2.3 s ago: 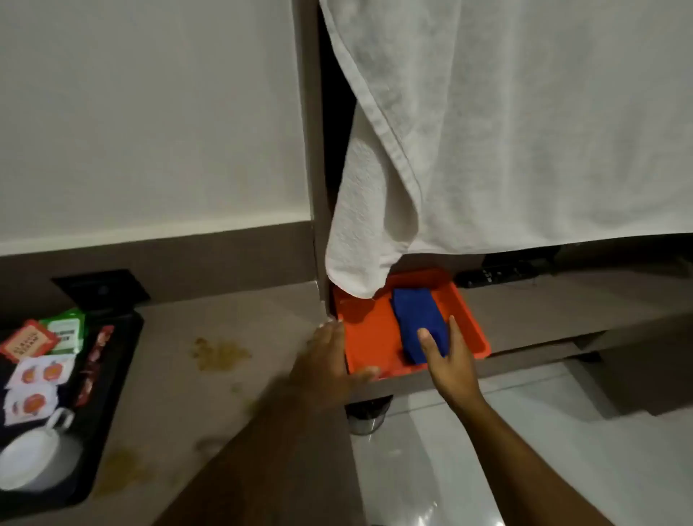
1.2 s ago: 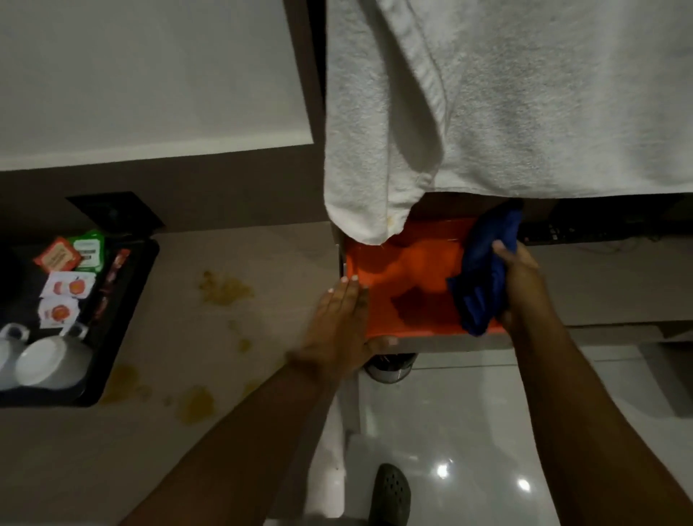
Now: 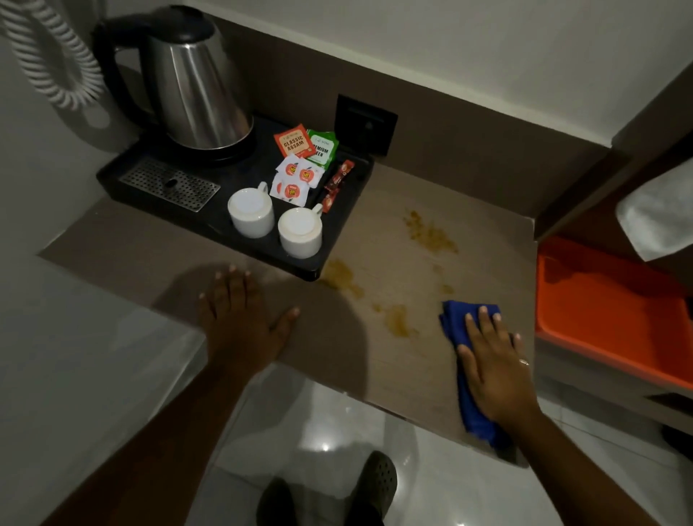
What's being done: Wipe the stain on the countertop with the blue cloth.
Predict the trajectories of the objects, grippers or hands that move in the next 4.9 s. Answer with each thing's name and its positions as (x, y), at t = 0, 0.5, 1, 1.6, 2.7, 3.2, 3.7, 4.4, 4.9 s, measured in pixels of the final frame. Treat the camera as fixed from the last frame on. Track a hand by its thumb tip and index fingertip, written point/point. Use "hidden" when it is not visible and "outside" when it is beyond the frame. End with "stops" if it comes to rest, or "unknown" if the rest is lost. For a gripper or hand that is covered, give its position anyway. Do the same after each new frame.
blue cloth: (476, 369) (473, 359) (456, 379) (476, 346) (448, 290) (404, 239) (462, 229) (443, 224) (408, 242)
left hand: (294, 310)/(247, 281) (296, 307)/(248, 270) (296, 307)/(248, 264) (297, 306)/(249, 266) (293, 291)/(239, 259) (294, 290)/(240, 257) (293, 293)/(241, 261) (292, 293)/(239, 263) (275, 281)/(231, 261)
right hand: (467, 344)/(475, 313) (463, 332)/(474, 306) (433, 358)/(440, 323) (461, 324)/(472, 296) (434, 278)/(434, 250) (380, 226)/(392, 205) (456, 209)/(483, 207) (428, 207)/(452, 197) (384, 228)/(393, 207)

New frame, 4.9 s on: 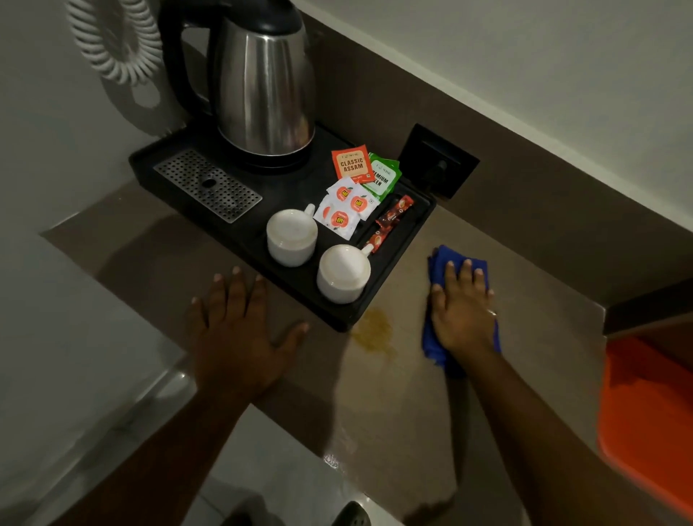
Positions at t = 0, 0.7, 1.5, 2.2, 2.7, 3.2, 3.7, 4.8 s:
blue cloth: (460, 307) (411, 397) (522, 437) (534, 516) (370, 417) (545, 462) (512, 375) hidden
left hand: (300, 323)/(255, 286) (296, 318)/(258, 278) (284, 316)/(259, 280) (287, 318)/(260, 282) stops
right hand: (436, 285)/(450, 261) (384, 391)/(375, 346) (511, 412)/(532, 384) (521, 485)/(544, 449) (338, 393)/(363, 350) (531, 429)/(572, 423) (500, 354)/(521, 330) unknown

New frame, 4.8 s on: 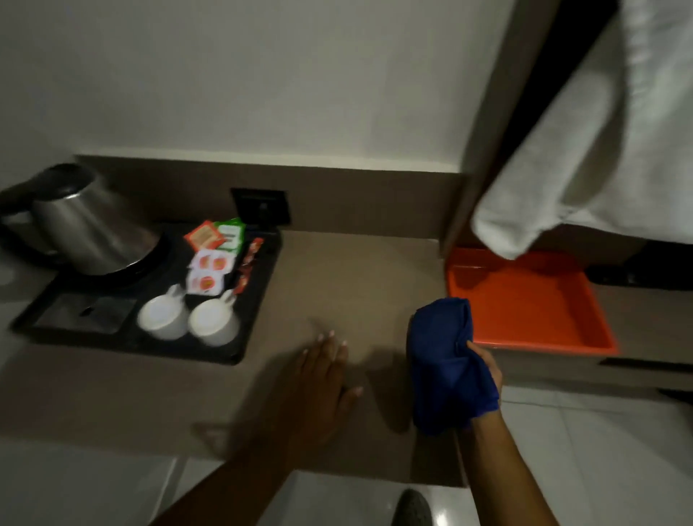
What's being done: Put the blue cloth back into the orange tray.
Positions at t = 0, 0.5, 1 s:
blue cloth: hidden (594, 309) (537, 307)

